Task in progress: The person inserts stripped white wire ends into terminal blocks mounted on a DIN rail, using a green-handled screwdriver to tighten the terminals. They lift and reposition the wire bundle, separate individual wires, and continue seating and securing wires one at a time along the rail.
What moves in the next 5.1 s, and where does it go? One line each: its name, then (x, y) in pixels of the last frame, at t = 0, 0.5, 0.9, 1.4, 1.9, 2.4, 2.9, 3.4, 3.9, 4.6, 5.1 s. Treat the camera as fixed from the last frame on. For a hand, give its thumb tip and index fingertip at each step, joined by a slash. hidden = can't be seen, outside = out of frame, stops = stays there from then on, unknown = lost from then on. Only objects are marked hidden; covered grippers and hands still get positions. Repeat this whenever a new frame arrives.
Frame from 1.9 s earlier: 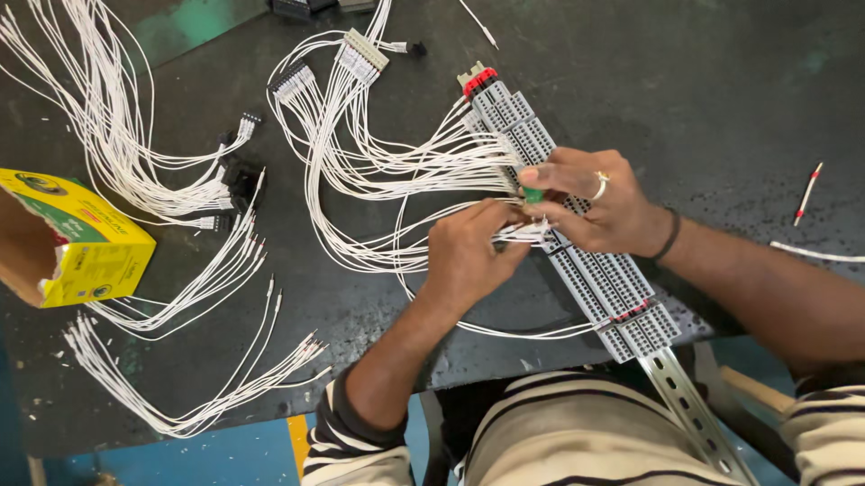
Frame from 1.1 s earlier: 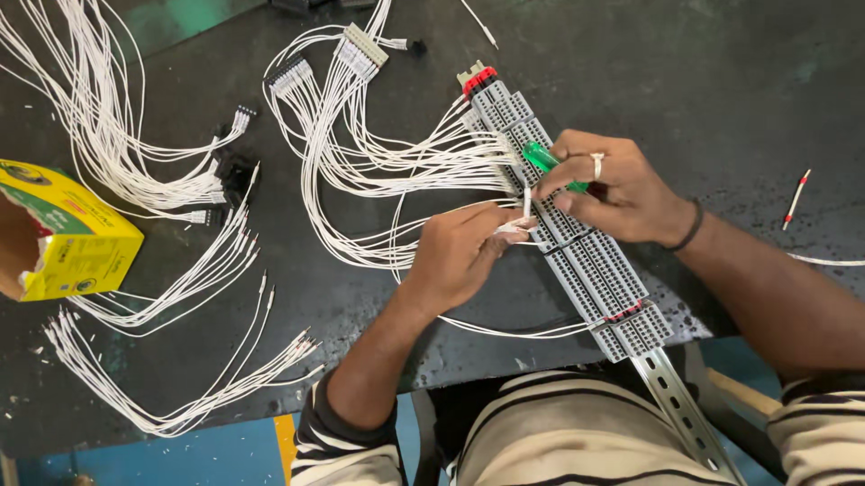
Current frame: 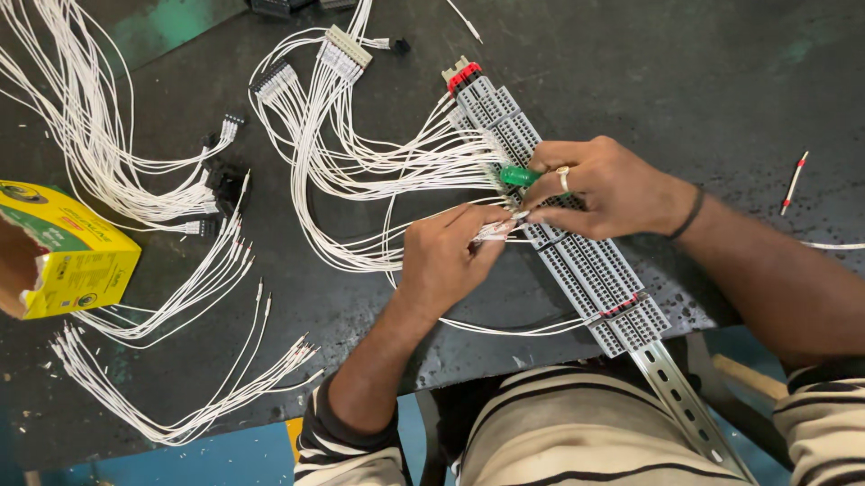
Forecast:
green-handled screwdriver: (531, 181) (527, 169) (526, 168) (521, 208) (530, 157) (522, 181) (527, 181) (531, 180) (546, 196) (560, 129) (537, 191)
left hand: (504, 230)/(503, 213) (500, 236)/(501, 217) (509, 237)/(507, 218) (512, 237)/(508, 221) (498, 227)/(495, 210) (495, 226)/(496, 210) (508, 265)/(497, 247) (513, 246)/(510, 230) (517, 249)/(514, 231) (472, 233)/(485, 208) (511, 242)/(510, 227)
right hand: (539, 222)/(532, 208) (531, 192)/(523, 125) (526, 192)/(513, 128) (520, 224)/(510, 194) (541, 181)/(525, 180) (527, 223)/(524, 204) (525, 210)/(511, 144) (529, 206)/(519, 144) (538, 219)/(534, 201) (565, 156)/(552, 150) (537, 239)/(533, 218)

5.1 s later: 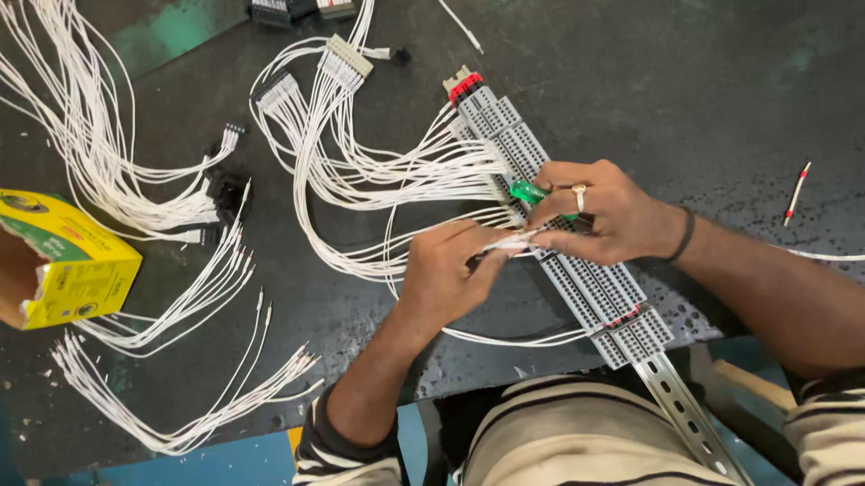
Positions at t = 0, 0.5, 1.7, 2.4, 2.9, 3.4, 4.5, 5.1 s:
green-handled screwdriver: (538, 198) (571, 169) (528, 231) (609, 197) (539, 199) (529, 197) (520, 187) (531, 192)
left hand: (512, 249)/(511, 234) (509, 271)/(506, 252) (515, 258)/(506, 238) (519, 257)/(515, 244) (514, 244)/(516, 229) (511, 242)/(503, 229) (502, 241)/(497, 231) (511, 250)/(502, 231)
right hand: (539, 246)/(534, 225) (575, 185)/(570, 141) (524, 244)/(514, 221) (579, 203)/(583, 184) (547, 242)/(543, 226) (538, 249)/(533, 224) (520, 210)/(506, 158) (519, 234)/(509, 207)

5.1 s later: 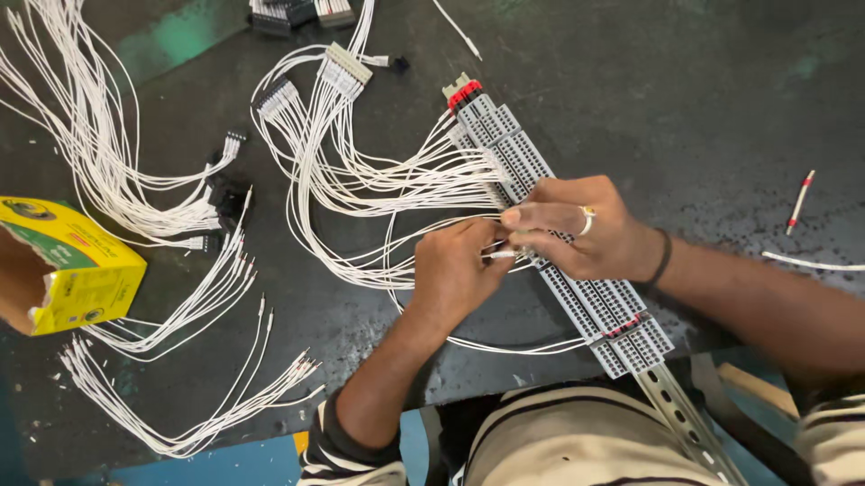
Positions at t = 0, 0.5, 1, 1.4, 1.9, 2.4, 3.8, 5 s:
green-handled screwdriver: (531, 199) (540, 202) (539, 195) (559, 200) (537, 228) hidden (551, 191) (554, 194)
left hand: (512, 255)/(503, 237) (513, 257)/(518, 235) (514, 243)/(509, 236) (520, 266)/(509, 270) (527, 262)/(522, 250) (525, 263)/(521, 246) (529, 305)/(479, 235) (530, 307)/(480, 236)
right hand: (520, 241)/(509, 215) (550, 237)/(536, 228) (544, 242)/(543, 224) (560, 218)/(559, 153) (535, 249)/(522, 209) (536, 257)/(534, 235) (549, 204)/(569, 151) (549, 209)/(562, 152)

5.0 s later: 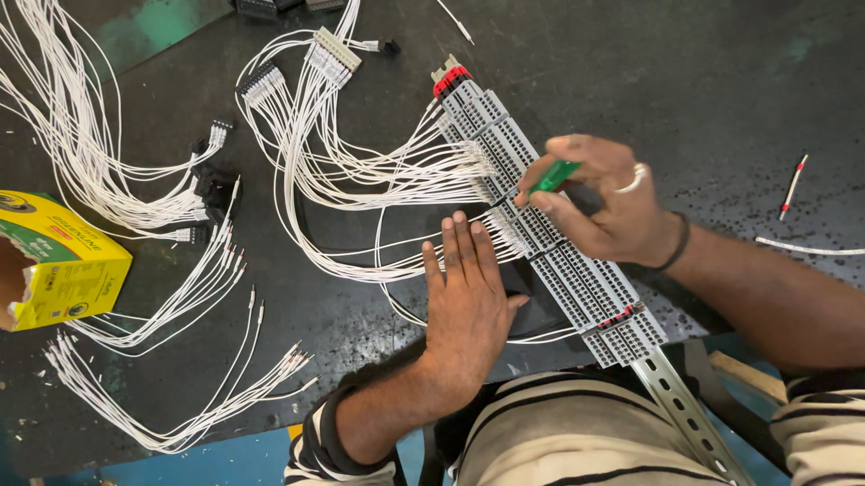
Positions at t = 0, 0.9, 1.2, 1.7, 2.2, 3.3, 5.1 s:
green-handled screwdriver: (547, 182) (550, 190) (559, 186) (560, 190) (562, 197) (547, 212) (580, 160)
right hand: (543, 198)/(556, 139) (540, 208)/(552, 146) (549, 200)/(566, 140) (550, 206)/(565, 148) (556, 211)/(567, 158) (544, 228)/(535, 180) (501, 106)/(515, 89)

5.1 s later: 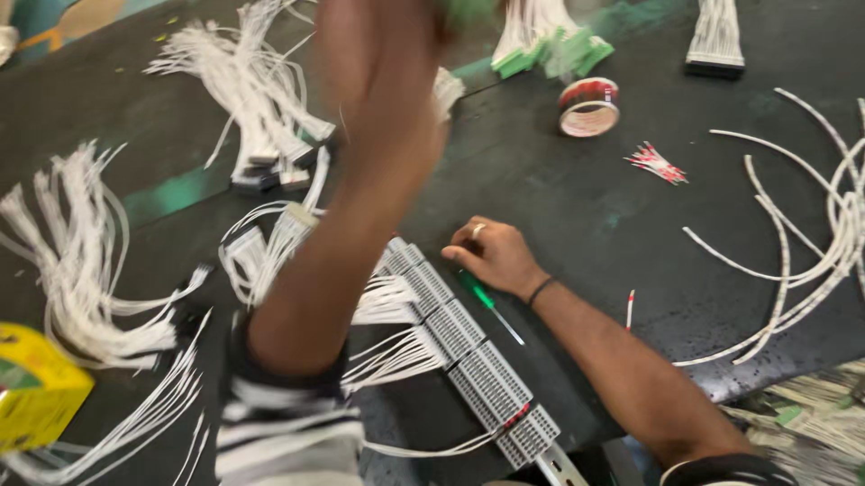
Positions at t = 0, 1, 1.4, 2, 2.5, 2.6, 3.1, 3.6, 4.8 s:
white wire bundle with green connector: hidden (353, 402) (422, 438) (451, 452) (443, 455) stops
right hand: (433, 250)/(444, 238) (519, 252)/(524, 302) (441, 297)/(418, 279) (454, 272)/(435, 257) (451, 277)/(431, 259) (450, 277)/(431, 260) (446, 279)/(427, 260) stops

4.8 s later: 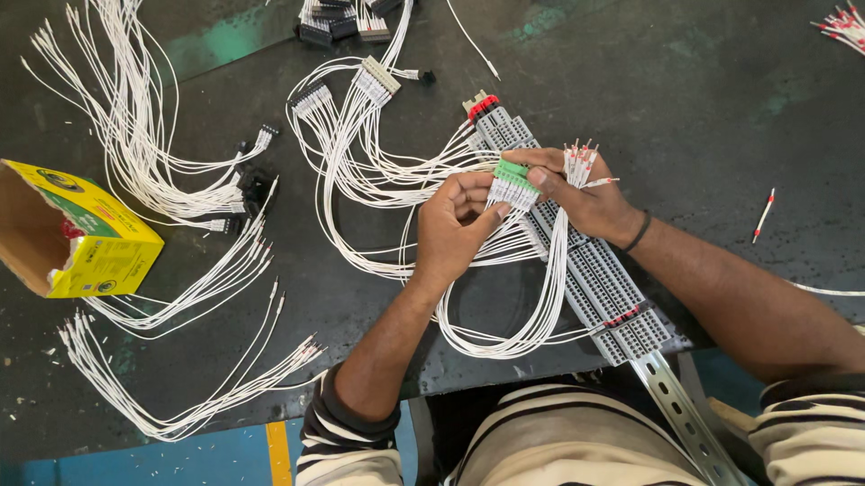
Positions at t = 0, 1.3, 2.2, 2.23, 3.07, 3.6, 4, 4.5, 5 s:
green-handled screwdriver: (587, 179) (587, 179) (587, 179) (587, 179) (587, 179) (587, 179) (568, 145) (539, 182) (530, 205)
white wire bundle with green connector: (500, 350) (419, 275) (359, 279) (359, 277) (339, 264) (329, 259) (328, 260) (331, 262) (331, 269)
left hand: (505, 208)/(494, 181) (548, 244)/(535, 207) (534, 248)/(522, 234) (534, 248)/(522, 235) (504, 204)/(497, 201) (507, 239)/(482, 234) (505, 240)/(482, 236) (513, 237)/(486, 238) (523, 243)/(513, 226)
right hand: (527, 170)/(503, 150) (569, 159)/(529, 137) (608, 235)/(502, 181) (608, 239)/(503, 183) (526, 206)/(522, 192) (576, 194)/(585, 150) (568, 164)/(590, 87) (545, 194)/(534, 144) (530, 212)/(523, 176)

